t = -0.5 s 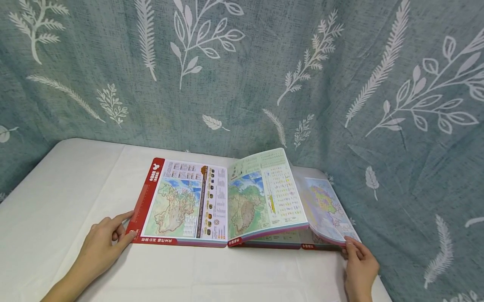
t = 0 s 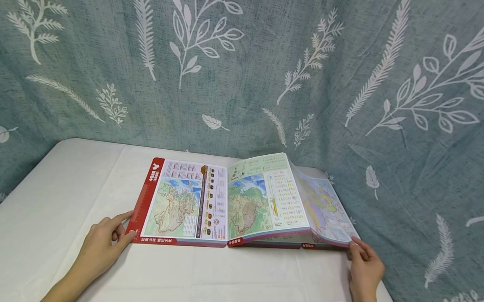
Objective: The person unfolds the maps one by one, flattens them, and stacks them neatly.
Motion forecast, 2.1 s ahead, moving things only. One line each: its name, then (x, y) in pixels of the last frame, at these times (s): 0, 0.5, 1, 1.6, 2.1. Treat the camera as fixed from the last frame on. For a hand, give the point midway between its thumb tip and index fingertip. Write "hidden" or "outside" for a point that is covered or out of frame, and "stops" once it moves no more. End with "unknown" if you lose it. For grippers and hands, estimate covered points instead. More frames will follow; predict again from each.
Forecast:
right hand: (355, 237) (360, 237) (364, 240) (366, 242) unknown

